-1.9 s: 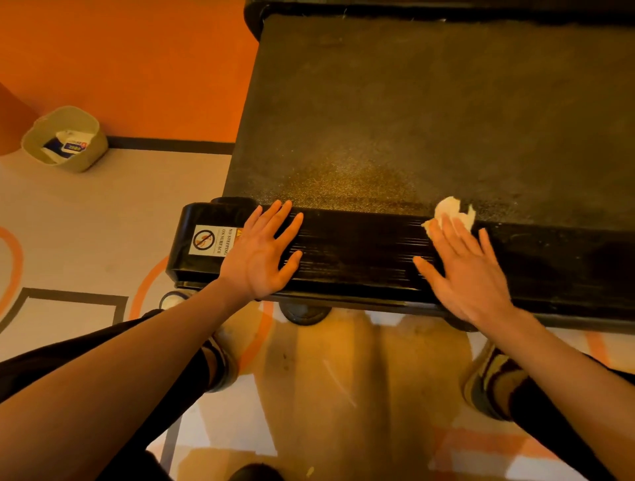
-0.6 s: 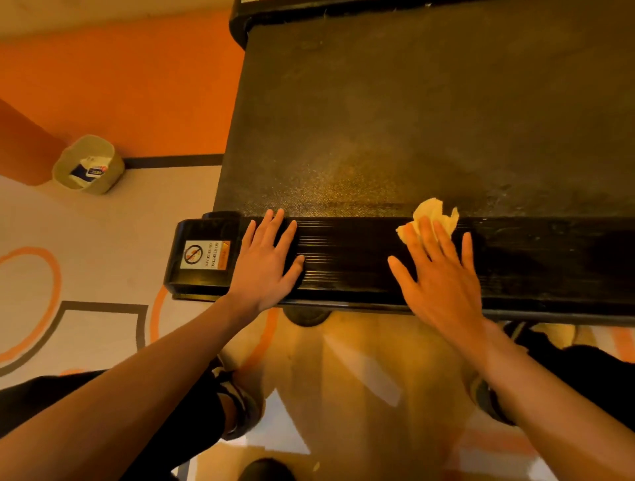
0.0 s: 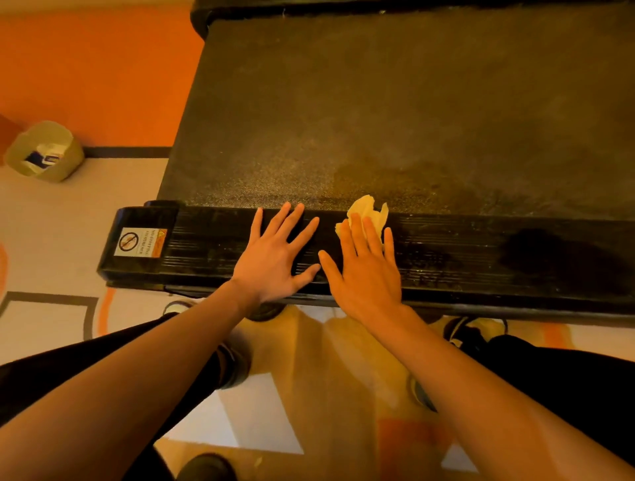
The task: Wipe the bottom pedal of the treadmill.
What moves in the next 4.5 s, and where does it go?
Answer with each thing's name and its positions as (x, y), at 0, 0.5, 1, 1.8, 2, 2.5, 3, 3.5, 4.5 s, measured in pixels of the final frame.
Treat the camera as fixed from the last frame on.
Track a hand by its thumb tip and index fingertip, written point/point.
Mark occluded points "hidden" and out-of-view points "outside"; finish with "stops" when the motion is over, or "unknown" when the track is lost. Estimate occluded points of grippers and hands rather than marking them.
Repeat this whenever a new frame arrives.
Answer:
crumpled white wipe: (363, 217) (411, 217) (443, 214) (374, 215) (433, 218) (385, 217) (361, 226) (368, 219) (335, 253)
left hand: (320, 262)/(314, 218) (318, 262)/(313, 218) (317, 262)/(312, 217) (316, 260)/(309, 218) (317, 261)/(310, 218) (317, 260)/(311, 219) (317, 260)/(310, 218) (316, 261)/(310, 219) (306, 251)/(309, 220)
right hand: (324, 250)/(344, 218) (366, 244)/(391, 213) (405, 238)/(427, 211) (328, 247)/(352, 216) (390, 256)/(415, 221) (356, 249)/(374, 217) (328, 265)/(349, 230) (337, 256)/(359, 222) (300, 294)/(317, 259)

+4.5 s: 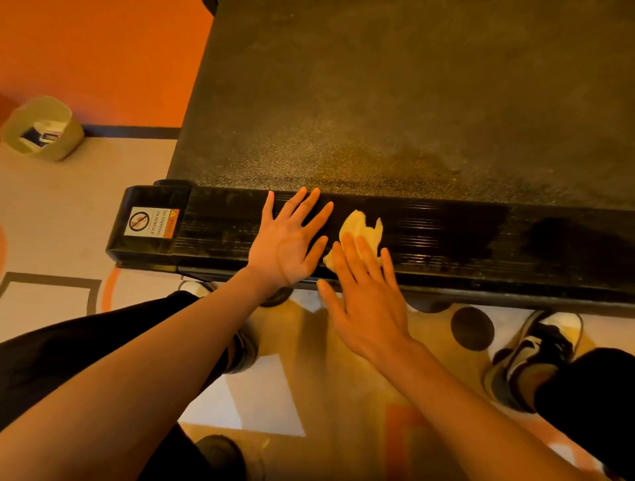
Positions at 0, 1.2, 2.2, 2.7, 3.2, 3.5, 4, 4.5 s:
crumpled white wipe: (356, 237) (458, 260) (371, 241) (367, 237) (354, 192) (487, 203) (423, 199) (400, 200)
right hand: (322, 278)/(337, 243) (444, 316)/(444, 274) (348, 297)/(359, 250) (332, 286)/(348, 247) (319, 221)/(334, 193) (451, 231)/(467, 201) (391, 234)/(404, 198) (366, 232)/(385, 197)

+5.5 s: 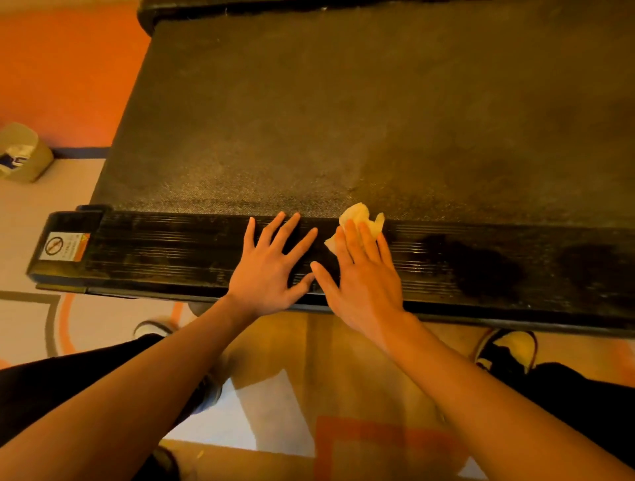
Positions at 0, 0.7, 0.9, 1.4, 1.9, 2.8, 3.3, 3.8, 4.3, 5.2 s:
crumpled white wipe: (356, 226) (342, 223) (438, 227) (387, 225) (340, 227) (493, 231) (403, 257) (359, 275) (380, 284) (366, 277)
left hand: (316, 271)/(313, 230) (314, 271)/(312, 230) (312, 270)/(312, 230) (313, 270)/(312, 230) (315, 272)/(313, 231) (313, 269)/(311, 229) (307, 264)/(310, 230) stops
right hand: (316, 259)/(340, 224) (308, 256)/(328, 219) (402, 259)/(428, 222) (355, 256)/(377, 219) (298, 261)/(326, 222) (458, 255)/(483, 222) (381, 296)/(395, 256) (348, 320)/(351, 281) (380, 334)/(368, 293) (350, 338)/(353, 286)

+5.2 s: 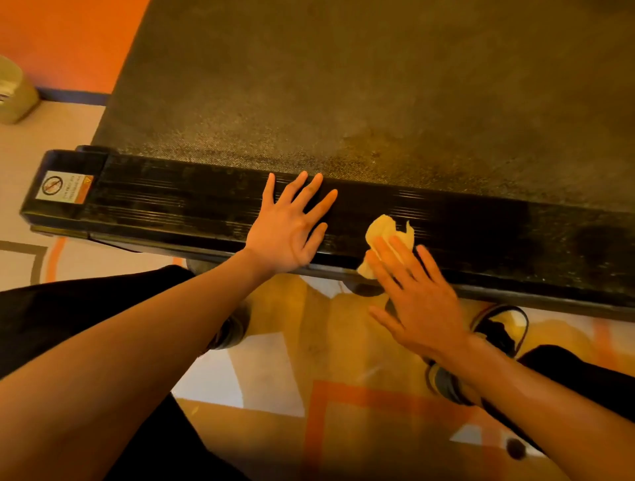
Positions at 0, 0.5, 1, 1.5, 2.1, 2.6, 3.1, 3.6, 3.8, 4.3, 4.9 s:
crumpled white wipe: (387, 242) (372, 239) (456, 256) (558, 268) (522, 227) (479, 204) (446, 200) (379, 184) (510, 201) (419, 189) (386, 185)
right hand: (367, 300)/(372, 250) (335, 301)/(350, 245) (422, 320)/(430, 266) (528, 325)/(541, 276) (469, 257)/(501, 226) (431, 243)/(455, 205) (402, 245)/(428, 202) (348, 217)/(363, 180) (465, 228)/(487, 199) (386, 223)/(400, 187) (351, 214)/(369, 182)

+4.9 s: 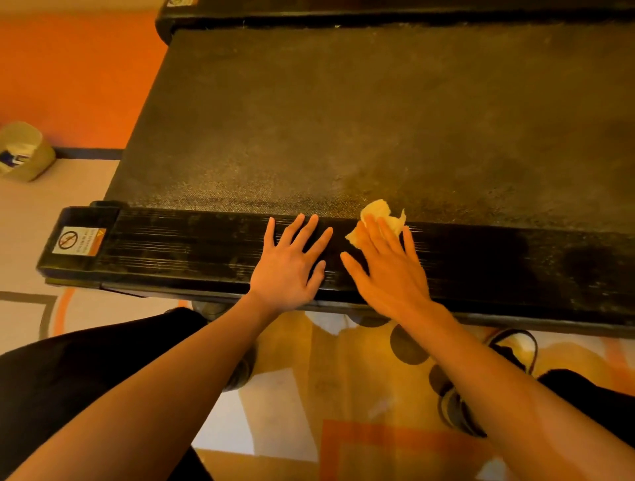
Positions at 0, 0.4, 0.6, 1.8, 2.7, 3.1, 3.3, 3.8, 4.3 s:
crumpled white wipe: (377, 222) (461, 227) (354, 244) (480, 281) (439, 264) (472, 236) (472, 235) (497, 237) (530, 234)
left hand: (323, 261)/(327, 232) (323, 261)/(327, 232) (324, 260)/(326, 232) (321, 258)/(325, 232) (322, 258)/(326, 229) (332, 254)/(324, 228) (371, 252)/(357, 225) (438, 264)/(423, 227) (437, 264)/(423, 227)
right hand: (347, 251)/(362, 219) (411, 247)/(439, 220) (317, 284)/(331, 246) (445, 328)/(462, 282) (403, 313)/(417, 266) (446, 276)/(451, 240) (449, 270)/(448, 242) (477, 273)/(473, 236) (508, 267)/(509, 233)

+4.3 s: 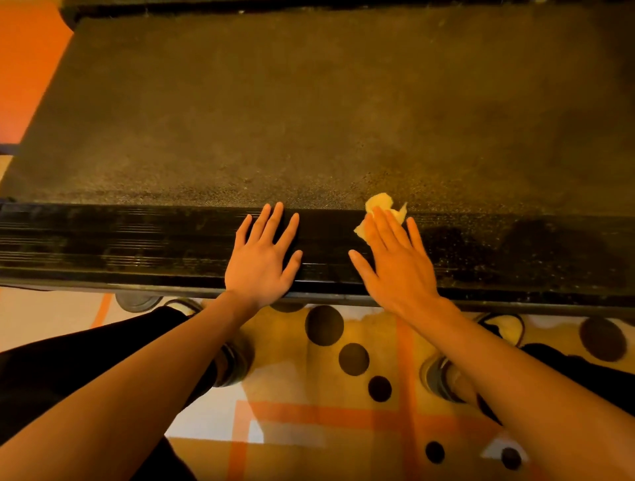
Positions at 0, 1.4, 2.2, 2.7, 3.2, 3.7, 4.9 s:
crumpled white wipe: (380, 216) (350, 212) (346, 216) (361, 216) (358, 216) (380, 222) (341, 251)
right hand: (353, 248)/(371, 216) (317, 237)/(338, 207) (323, 249)/(337, 217) (335, 247)/(352, 214) (341, 250)/(346, 214) (354, 259)/(370, 221) (319, 290)/(333, 252)

